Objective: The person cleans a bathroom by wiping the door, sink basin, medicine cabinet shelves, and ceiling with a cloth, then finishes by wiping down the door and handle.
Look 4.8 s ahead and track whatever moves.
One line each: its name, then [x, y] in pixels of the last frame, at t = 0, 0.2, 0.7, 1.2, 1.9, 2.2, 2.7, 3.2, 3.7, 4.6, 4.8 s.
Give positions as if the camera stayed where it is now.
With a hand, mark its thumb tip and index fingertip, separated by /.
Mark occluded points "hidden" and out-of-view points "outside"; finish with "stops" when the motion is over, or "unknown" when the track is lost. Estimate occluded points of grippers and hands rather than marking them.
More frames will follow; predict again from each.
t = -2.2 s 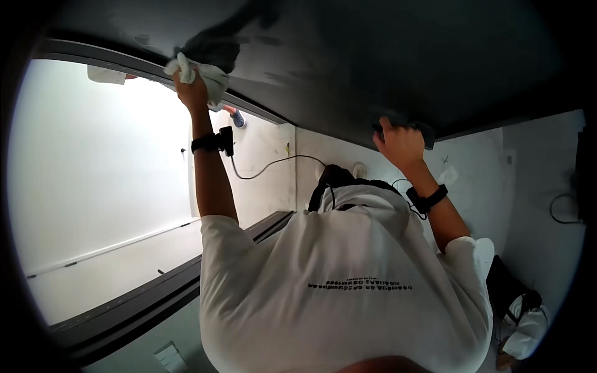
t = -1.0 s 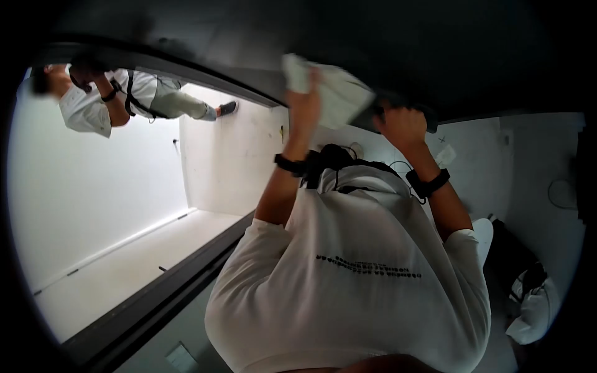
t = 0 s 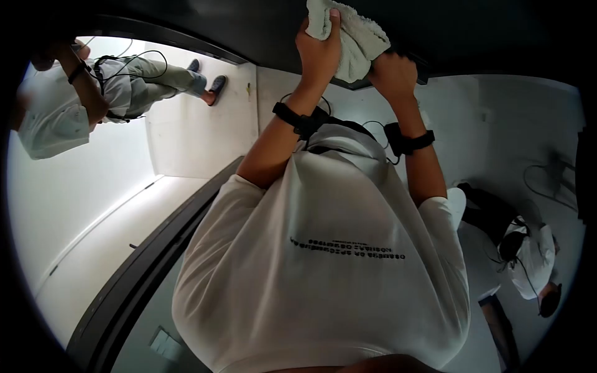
white cleaning cloth: [354, 39] [340, 33] [322, 64] [223, 61] [362, 257] [359, 293] [369, 291] [309, 278] [334, 277] [318, 266] [316, 271]
dark-framed frosted glass door: [298, 28] [272, 24] [177, 345] stops
left hand: [339, 17]/[336, 20] [325, 13]/[321, 17] [319, 52]/[319, 28] [210, 64]/[212, 45] [368, 241]/[376, 236] [362, 295]/[365, 288] [403, 296]/[391, 298] [383, 279]/[380, 277] [386, 293]/[383, 290] [372, 273]/[368, 261] [373, 272]/[370, 259]
right hand: [372, 65]/[378, 69] [364, 55]/[366, 56] [307, 93]/[319, 67] [260, 173]/[267, 165] [344, 267]/[381, 277] [351, 289]/[366, 302] [363, 280]/[371, 293] [310, 277]/[301, 282] [338, 276]/[327, 280] [324, 275]/[316, 273] [323, 280]/[317, 276]

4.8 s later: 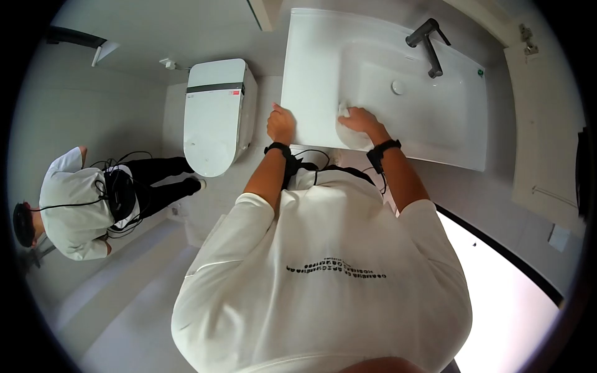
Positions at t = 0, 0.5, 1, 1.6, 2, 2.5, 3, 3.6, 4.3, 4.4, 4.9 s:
white cleaning cloth: [349, 129] [341, 105] [347, 103] [319, 92] [403, 107] [353, 96] [400, 111] [372, 109] [336, 93] [335, 91] [305, 68]
left hand: [277, 106]/[281, 115] [270, 94]/[273, 105] [259, 84]/[266, 98] [258, 80]/[262, 93] [264, 82]/[269, 96] [280, 90]/[280, 102] [281, 93]/[283, 104] [277, 121]/[274, 124] [262, 207]/[260, 209] [265, 205]/[263, 209] [236, 130]/[232, 125]
right hand: [341, 119]/[348, 115] [334, 102]/[340, 96] [347, 108]/[356, 90] [314, 96]/[328, 78] [401, 103]/[413, 101] [351, 104]/[354, 91] [393, 117]/[404, 106] [379, 117]/[370, 108] [334, 98]/[334, 89] [336, 97]/[334, 87] [303, 85]/[301, 62]

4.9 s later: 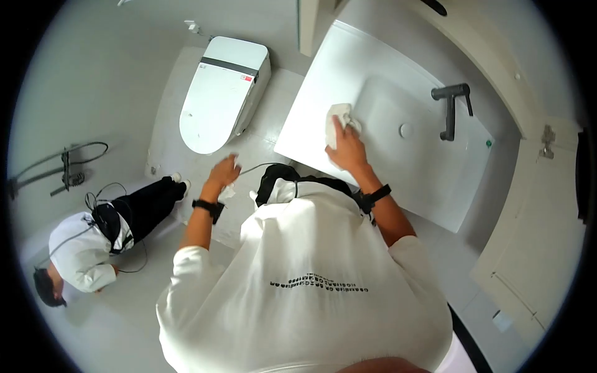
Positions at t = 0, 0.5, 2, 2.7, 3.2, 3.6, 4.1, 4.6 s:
white cleaning cloth: [340, 126] [308, 91] [448, 21] [568, 106] hidden hidden hidden hidden
beige mirrored cabinet door with green panel: [315, 23] [315, 23] [315, 23] hidden outside hidden hidden outside
left hand: [239, 167]/[235, 155] [303, 130]/[307, 102] unknown
right hand: [329, 147]/[337, 116] [312, 117]/[307, 92] [451, 39]/[452, 9] unknown

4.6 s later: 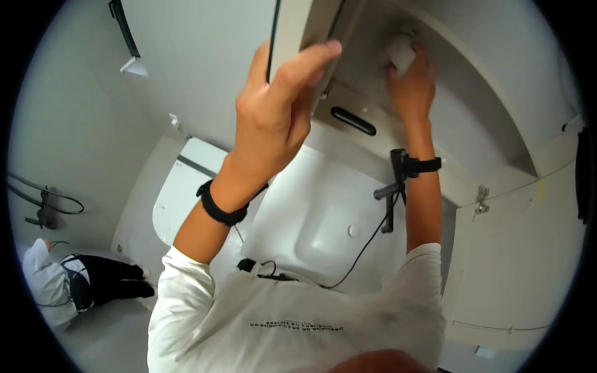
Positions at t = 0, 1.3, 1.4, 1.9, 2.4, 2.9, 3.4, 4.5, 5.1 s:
white cleaning cloth: [401, 54] [361, 118] [372, 124] [448, 189] [421, 178] [457, 202] [402, 167] [390, 153] [350, 132]
beige mirrored cabinet door with green panel: [303, 42] [290, 76] [289, 79] [296, 79] [304, 55] [285, 89] [282, 96] [284, 102] [291, 98]
left hand: [304, 79]/[337, 50] [301, 88]/[311, 62] [303, 94]/[308, 67] [318, 126]/[334, 99] [331, 137]/[341, 109] [305, 139]/[347, 137] [301, 141]/[337, 127] [289, 132]/[316, 123] [285, 148]/[313, 140]
right hand: [391, 68]/[413, 46] [371, 129]/[370, 109] [382, 134]/[384, 114] [454, 191]/[462, 180] [422, 179]/[431, 163] [460, 200]/[470, 192] [402, 151]/[417, 142] [390, 141]/[387, 129] [332, 110]/[337, 112]

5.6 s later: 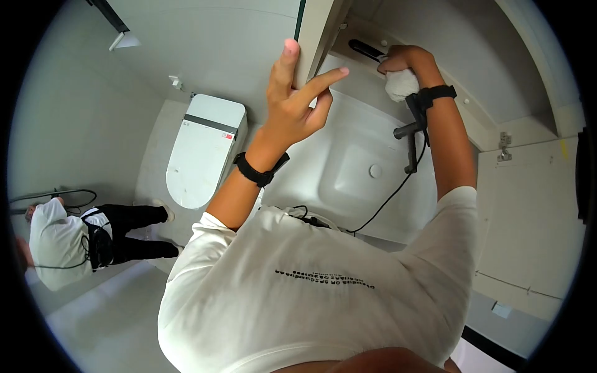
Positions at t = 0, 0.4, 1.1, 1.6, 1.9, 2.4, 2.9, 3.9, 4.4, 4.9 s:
white cleaning cloth: [400, 83] [383, 81] [386, 81] [383, 83] [396, 90] [377, 88] [342, 226] [346, 287] [328, 297] [295, 292]
beige mirrored cabinet door with green panel: [320, 37] [321, 49] [328, 47] [321, 24] [311, 32] [256, 249] stops
left hand: [314, 83]/[343, 74] [314, 101]/[345, 94] [318, 97]/[345, 83] [315, 74]/[340, 55] [312, 83]/[315, 56] [295, 144]/[288, 108] [318, 243]/[323, 210] [263, 286]/[264, 268] [253, 289]/[249, 280] [256, 307]/[257, 292]
right hand: [386, 73]/[394, 72] [360, 65]/[366, 63] [359, 63]/[359, 56] [367, 57]/[376, 47] [387, 63]/[395, 57] [350, 51]/[347, 40] [335, 210]/[341, 192] [343, 283]/[351, 278] [328, 301]/[340, 283] [279, 296]/[286, 281]

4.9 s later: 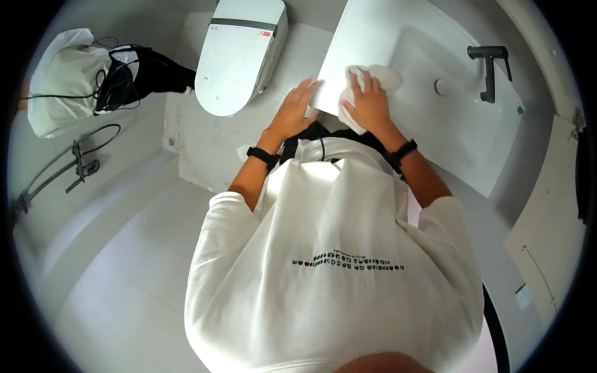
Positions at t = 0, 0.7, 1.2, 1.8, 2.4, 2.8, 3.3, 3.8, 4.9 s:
white cleaning cloth: [366, 91] [361, 64] [364, 136] [320, 111] [420, 152] [437, 143] [376, 99] [424, 152] [394, 87]
left hand: [314, 113]/[317, 82] [351, 105]/[354, 69] [327, 154]/[351, 146] [295, 121]/[307, 113] [317, 71]/[314, 52] [331, 69]/[323, 41] [327, 73]/[318, 44] [326, 84]/[316, 54] [382, 88]/[397, 73]
right hand: [345, 101]/[353, 74] [348, 70]/[353, 53] [349, 139]/[353, 121] [304, 115]/[303, 97] [419, 144]/[434, 144] [437, 135]/[451, 135] [364, 96]/[387, 84] [410, 136]/[433, 135] [426, 151]/[432, 153]

